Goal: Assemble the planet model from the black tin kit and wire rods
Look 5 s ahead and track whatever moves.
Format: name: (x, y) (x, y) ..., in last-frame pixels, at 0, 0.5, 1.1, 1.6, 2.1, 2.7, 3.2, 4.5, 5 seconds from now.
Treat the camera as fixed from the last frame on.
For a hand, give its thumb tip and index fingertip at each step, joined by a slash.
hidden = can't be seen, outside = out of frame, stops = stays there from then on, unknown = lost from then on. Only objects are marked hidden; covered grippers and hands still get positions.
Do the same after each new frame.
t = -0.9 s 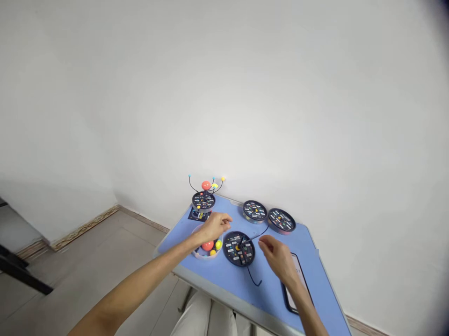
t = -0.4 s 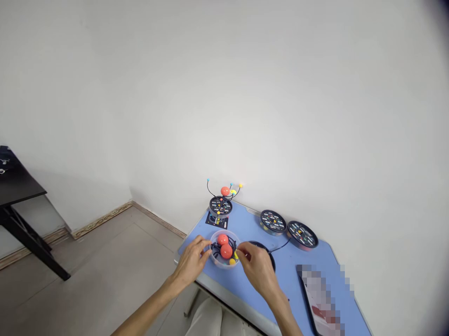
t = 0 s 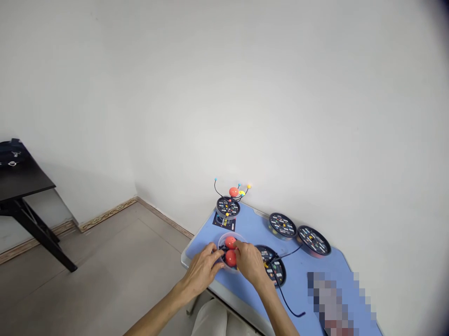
short black plastic rod with ring end: hidden hidden (226, 246) (246, 236) (252, 234) (261, 237) (263, 237) (258, 237) (264, 240)
left hand: (221, 263)/(227, 254) (220, 262)/(224, 250) (220, 259)/(223, 247) (220, 258)/(224, 248) (236, 250)/(239, 252) (240, 250)/(242, 254) (239, 246)/(243, 250) (229, 247)/(234, 252) (244, 246)/(242, 251)
right hand: (241, 249)/(234, 252) (225, 245)/(225, 249) (234, 236)/(229, 240) (252, 226)/(249, 236) (259, 226)/(254, 234) (268, 230)/(261, 237) (271, 231)/(265, 236) (263, 230)/(260, 239) (270, 233)/(263, 240)

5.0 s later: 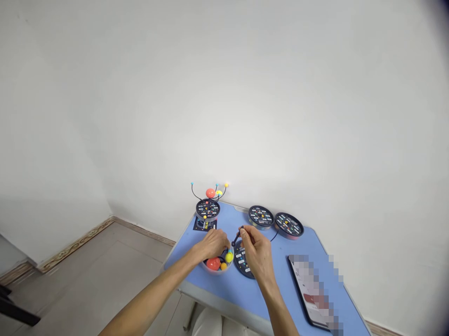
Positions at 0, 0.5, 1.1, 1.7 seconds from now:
short black plastic rod with ring end: (237, 236) (238, 237) (242, 240) (225, 263)
left hand: (225, 246)/(224, 251) (226, 248)/(222, 249) (226, 226)/(222, 229) (218, 240)/(219, 234)
right hand: (242, 228)/(238, 236) (243, 228)/(238, 235) (244, 228)/(241, 236) (225, 253)/(221, 255)

